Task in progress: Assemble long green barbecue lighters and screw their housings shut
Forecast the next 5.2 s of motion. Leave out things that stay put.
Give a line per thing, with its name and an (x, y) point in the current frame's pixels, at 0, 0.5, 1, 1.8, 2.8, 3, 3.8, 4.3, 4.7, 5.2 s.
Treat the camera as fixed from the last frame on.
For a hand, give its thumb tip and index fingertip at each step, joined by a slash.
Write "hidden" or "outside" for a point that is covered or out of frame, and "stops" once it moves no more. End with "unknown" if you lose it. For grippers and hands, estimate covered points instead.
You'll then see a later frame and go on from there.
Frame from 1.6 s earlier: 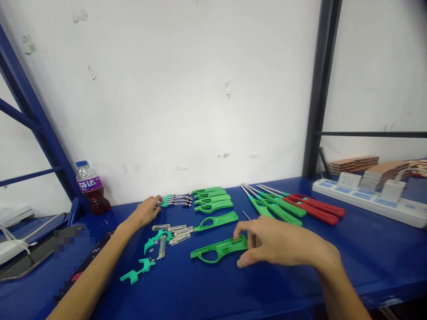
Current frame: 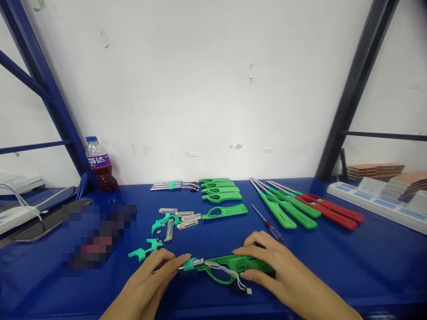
metal nozzle tube with teal collar and wires: (189, 265) (188, 270) (187, 272) (186, 275) (183, 272) stops
left hand: (168, 274)/(193, 254) (176, 278)/(192, 258) (163, 279)/(194, 261) (188, 275)/(193, 270) (186, 276)/(202, 271) (190, 277)/(202, 272) (192, 279)/(198, 276) (181, 275)/(200, 269) (181, 276)/(200, 270) (179, 278)/(202, 267)
right hand: (242, 271)/(229, 258) (242, 269)/(228, 253) (244, 271)/(229, 254) (245, 270)/(229, 255) (243, 268)/(229, 253) (243, 269)/(230, 253) (242, 269)/(229, 253) (243, 269)/(233, 258) (242, 279)/(242, 269) (243, 268)/(242, 270)

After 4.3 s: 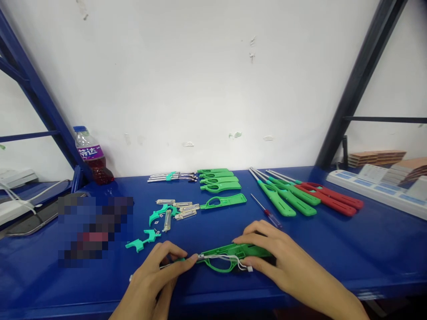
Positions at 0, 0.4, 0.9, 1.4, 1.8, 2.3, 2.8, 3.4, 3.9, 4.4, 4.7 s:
left hand: (179, 265)/(198, 258) (179, 265)/(199, 259) (177, 267)/(200, 256) (178, 268)/(200, 257) (178, 267)/(199, 258) (179, 267)/(198, 252) (207, 247)/(217, 251) (205, 245)/(212, 251) (208, 246)/(216, 249) (185, 224)/(191, 222) (146, 228)/(148, 222)
right hand: (242, 257)/(232, 246) (240, 266)/(241, 257) (242, 256)/(241, 258) (242, 251)/(241, 253) (241, 250)/(241, 253) (242, 251)/(240, 253) (242, 253)/(240, 256) stops

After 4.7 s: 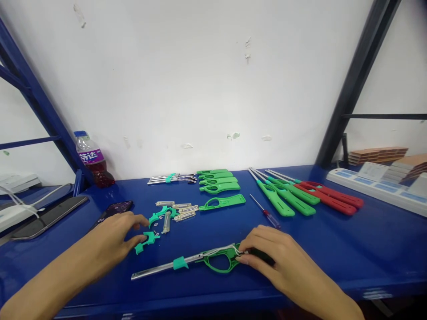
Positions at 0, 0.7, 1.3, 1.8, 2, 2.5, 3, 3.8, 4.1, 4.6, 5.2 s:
metal nozzle tube with teal collar and wires: (179, 263) (180, 263) (179, 261) (157, 271) (158, 271) (158, 271) (161, 269) (166, 258) (165, 258) (167, 254) (168, 252)
teal plastic trigger: (150, 237) (155, 230) (222, 257) (228, 257) (230, 256) (230, 256) (232, 257) (231, 252) (230, 251) (229, 249) (228, 248)
left hand: (146, 230)/(148, 224) (150, 227)/(149, 233) (201, 252)/(211, 264) (208, 255)/(218, 263) (211, 252)/(219, 262) (213, 252)/(221, 259) (215, 253)/(224, 260) (201, 253)/(223, 248) (200, 253)/(221, 248) (200, 247)/(218, 245) (199, 245)/(216, 246)

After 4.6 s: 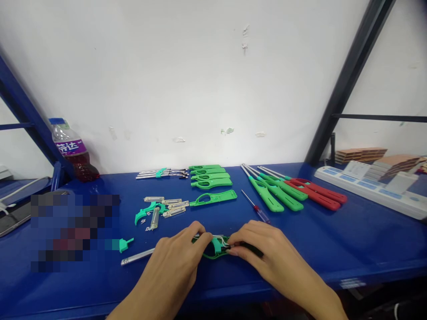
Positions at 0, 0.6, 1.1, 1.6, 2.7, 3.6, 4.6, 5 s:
metal nozzle tube with teal collar and wires: (152, 252) (153, 250) (152, 251) (152, 250) (167, 247) (181, 243) (184, 246) (185, 247)
left hand: (189, 243)/(208, 242) (188, 242)/(205, 242) (189, 242)/(206, 243) (183, 247)/(206, 243) (187, 239)/(199, 238) (175, 241)/(183, 248) (176, 242)/(185, 252) (179, 240)/(184, 258)
right hand: (230, 248)/(228, 250) (229, 248)/(228, 249) (230, 247)/(229, 250) (229, 248)/(231, 253) stops

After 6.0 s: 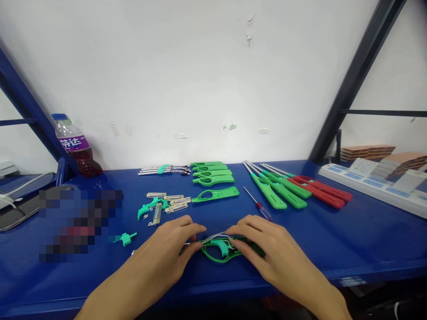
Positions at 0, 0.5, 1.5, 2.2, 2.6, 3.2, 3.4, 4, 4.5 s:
metal nozzle tube with teal collar and wires: (187, 244) (188, 243) (189, 242) (189, 243) (188, 243) (177, 247) (178, 247) (149, 252) (176, 249)
clear lighter fuel tank: (177, 207) (177, 207) (177, 207) (177, 207) (177, 207) (177, 207) (178, 209) (235, 244) (239, 234)
left hand: (196, 240)/(208, 234) (199, 239)/(213, 248) (200, 240)/(218, 244) (201, 240)/(221, 243) (198, 238)/(215, 231) (169, 209)/(169, 210) (170, 213)/(170, 213) (221, 246)/(223, 248) (138, 219)/(146, 222)
right hand: (235, 240)/(224, 237) (236, 242)/(220, 242) (252, 244)/(215, 242) (245, 238)/(224, 244) (247, 231)/(230, 234) (248, 233)/(231, 235) (248, 232)/(231, 234) (241, 250)/(227, 221) (241, 238)/(231, 232)

